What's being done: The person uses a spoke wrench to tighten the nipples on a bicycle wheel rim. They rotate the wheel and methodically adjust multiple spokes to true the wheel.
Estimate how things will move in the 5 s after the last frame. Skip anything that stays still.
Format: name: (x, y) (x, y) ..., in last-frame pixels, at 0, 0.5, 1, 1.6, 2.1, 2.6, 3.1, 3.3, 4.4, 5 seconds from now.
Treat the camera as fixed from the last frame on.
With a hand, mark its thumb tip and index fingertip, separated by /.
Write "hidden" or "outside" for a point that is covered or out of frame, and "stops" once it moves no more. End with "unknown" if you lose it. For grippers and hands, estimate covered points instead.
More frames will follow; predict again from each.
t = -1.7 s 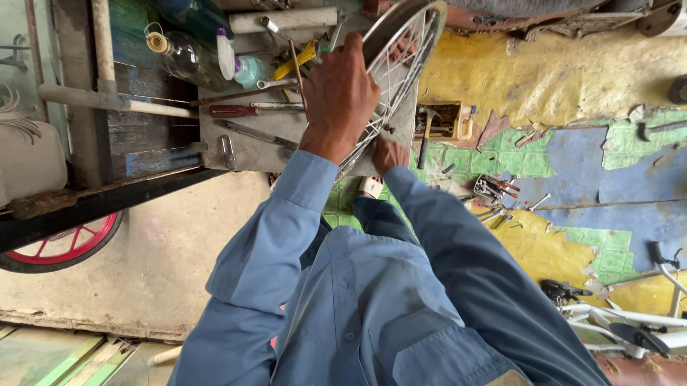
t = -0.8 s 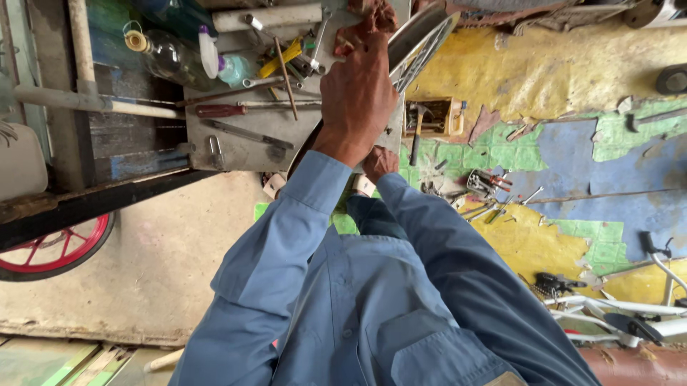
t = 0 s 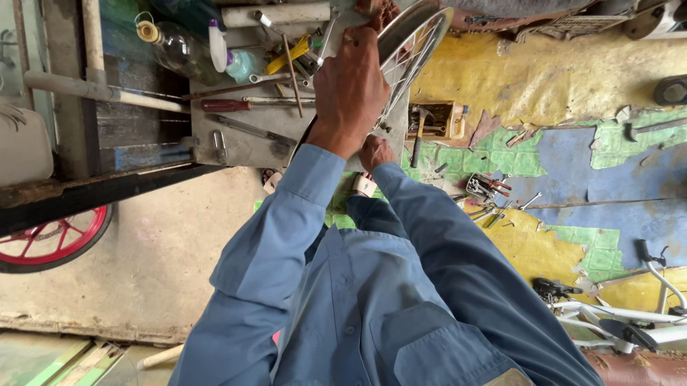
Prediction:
spoked metal bicycle wheel: (378, 94) (365, 105) (360, 91) (366, 85) (367, 85) (369, 91) (367, 89) (361, 86) (368, 94) (362, 90)
left hand: (373, 66)/(363, 35) (355, 108)/(351, 71) (356, 70)/(345, 23) (352, 60)/(347, 20) (353, 57)/(349, 23) (368, 62)/(363, 21) (362, 60)/(358, 21) (349, 55)/(343, 23) (362, 63)/(359, 25) (350, 60)/(344, 29)
right hand: (356, 137)/(360, 139) (331, 152)/(329, 153) (330, 168)/(323, 150) (337, 176)/(328, 155) (333, 174)/(325, 157) (334, 171)/(331, 167) (341, 159)/(334, 153) (346, 163)/(336, 145) (345, 160)/(337, 152) (350, 165)/(336, 146)

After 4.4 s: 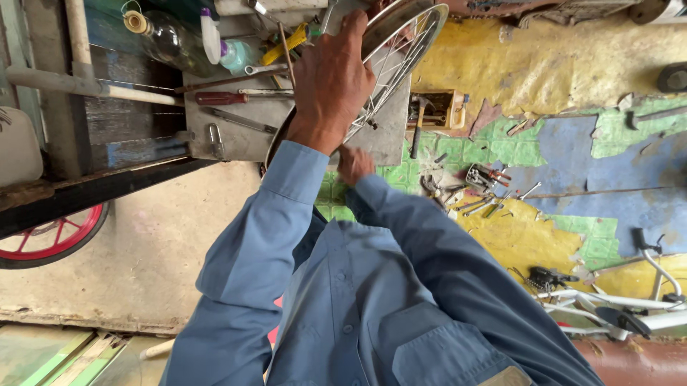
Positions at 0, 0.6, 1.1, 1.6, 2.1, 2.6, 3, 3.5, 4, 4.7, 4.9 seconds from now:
left hand: (361, 54)/(358, 14) (349, 51)/(342, 18) (363, 56)/(356, 19) (362, 55)/(358, 18) (364, 51)/(360, 13) (379, 64)/(378, 13) (378, 64)/(378, 16) (376, 65)/(375, 18) (376, 63)/(374, 13) (377, 63)/(371, 14) (377, 63)/(371, 8)
right hand: (344, 152)/(335, 145) (349, 157)/(335, 139) (343, 157)/(330, 145) (345, 154)/(336, 138) (353, 142)/(347, 133) (346, 149)/(353, 144) (345, 151)/(351, 150) (346, 144)/(347, 144) (341, 144)/(344, 140) (345, 144)/(344, 136) (340, 150)/(349, 141)

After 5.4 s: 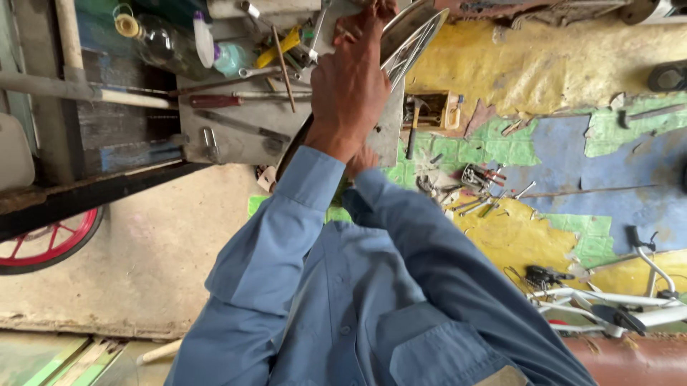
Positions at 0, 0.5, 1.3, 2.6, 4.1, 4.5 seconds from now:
left hand: (377, 68)/(375, 14) (364, 58)/(356, 19) (373, 65)/(368, 14) (394, 64)/(383, 6) (376, 75)/(340, 41) (374, 78)/(350, 47)
right hand: (337, 139)/(340, 132) (347, 149)/(345, 141) (342, 149)/(347, 136) (334, 135)/(331, 130) (329, 160)/(329, 160) (330, 161)/(329, 161)

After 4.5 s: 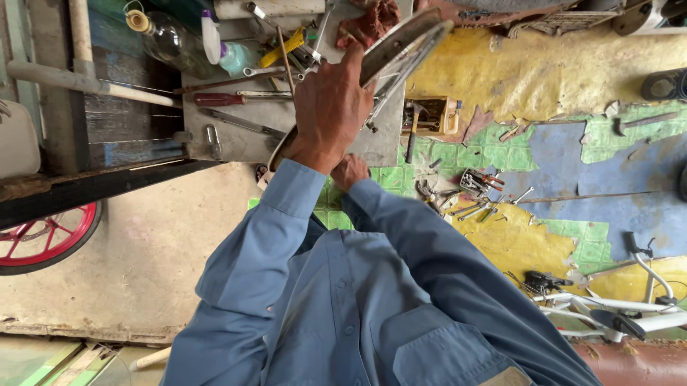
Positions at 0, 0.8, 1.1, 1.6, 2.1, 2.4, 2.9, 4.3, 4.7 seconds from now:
left hand: (377, 76)/(355, 45) (373, 68)/(353, 42) (366, 56)/(346, 29) (368, 63)/(350, 28) (358, 58)/(334, 46) (369, 69)/(349, 45) (363, 59)/(345, 31) (362, 88)/(340, 79) (363, 83)/(341, 67)
right hand: (331, 161)/(331, 162) (331, 161)/(330, 162) (331, 160)/(322, 147) (345, 155)/(337, 136) (340, 149)/(333, 136) (336, 149)/(336, 149) (343, 157)/(334, 136) (341, 151)/(339, 145) (343, 153)/(338, 147)

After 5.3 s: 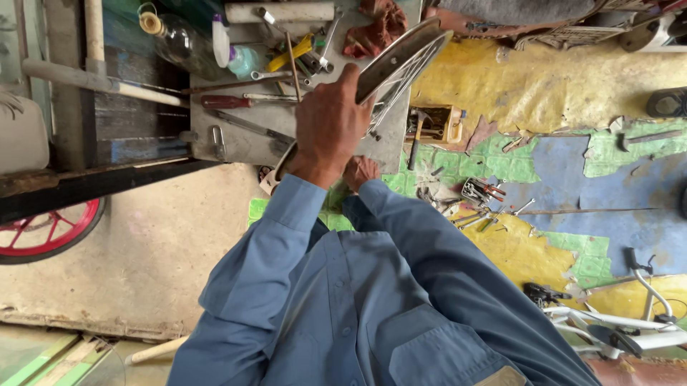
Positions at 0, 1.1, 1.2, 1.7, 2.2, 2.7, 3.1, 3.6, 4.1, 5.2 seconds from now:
spoked metal bicycle wheel: (369, 99) (369, 87) (371, 88) (371, 85) (371, 88) (376, 92) (358, 98) (360, 115) (362, 102) (355, 98)
left hand: (377, 93)/(356, 80) (376, 60)/(355, 33) (376, 65)/(357, 35) (376, 61)/(359, 38) (381, 67)/(362, 47) (395, 78)/(374, 46) (350, 127)/(331, 103) (387, 97)/(368, 59) (383, 70)/(358, 36) (366, 60)/(338, 38)
right hand: (336, 154)/(340, 154) (360, 143)/(351, 129) (357, 142)/(354, 138) (355, 143)/(352, 136) (358, 146)/(350, 132) (357, 139)/(352, 127) (359, 144)/(350, 119) (319, 179)/(321, 175) (344, 181)/(332, 157) (337, 178)/(328, 154)

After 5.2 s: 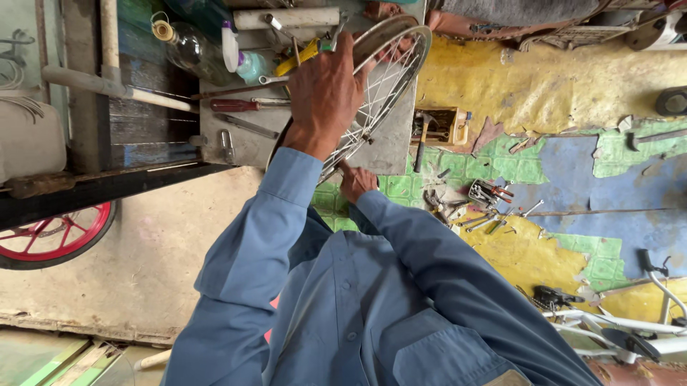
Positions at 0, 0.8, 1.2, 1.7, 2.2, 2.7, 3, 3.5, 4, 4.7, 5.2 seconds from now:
spoked metal bicycle wheel: (361, 101) (360, 103) (357, 103) (356, 102) (358, 102) (358, 100) (358, 102) (356, 101) (364, 101) (381, 97) (380, 90)
left hand: (372, 62)/(343, 42) (371, 65)/(344, 52) (363, 61)/(334, 45) (365, 61)/(337, 44) (368, 64)/(341, 43) (367, 59)/(341, 41) (366, 62)/(339, 42) (362, 60)/(332, 38) (380, 75)/(352, 37) (391, 93)/(399, 59) (383, 91)/(396, 53)
right hand: (344, 180)/(334, 157) (343, 180)/(332, 157) (344, 180)/(332, 155) (347, 179)/(334, 161) (347, 182)/(340, 163) (346, 178)/(336, 155) (348, 180)/(337, 163) (348, 180)/(341, 152) (349, 171)/(336, 155) (369, 171)/(360, 149) (353, 162)/(349, 154)

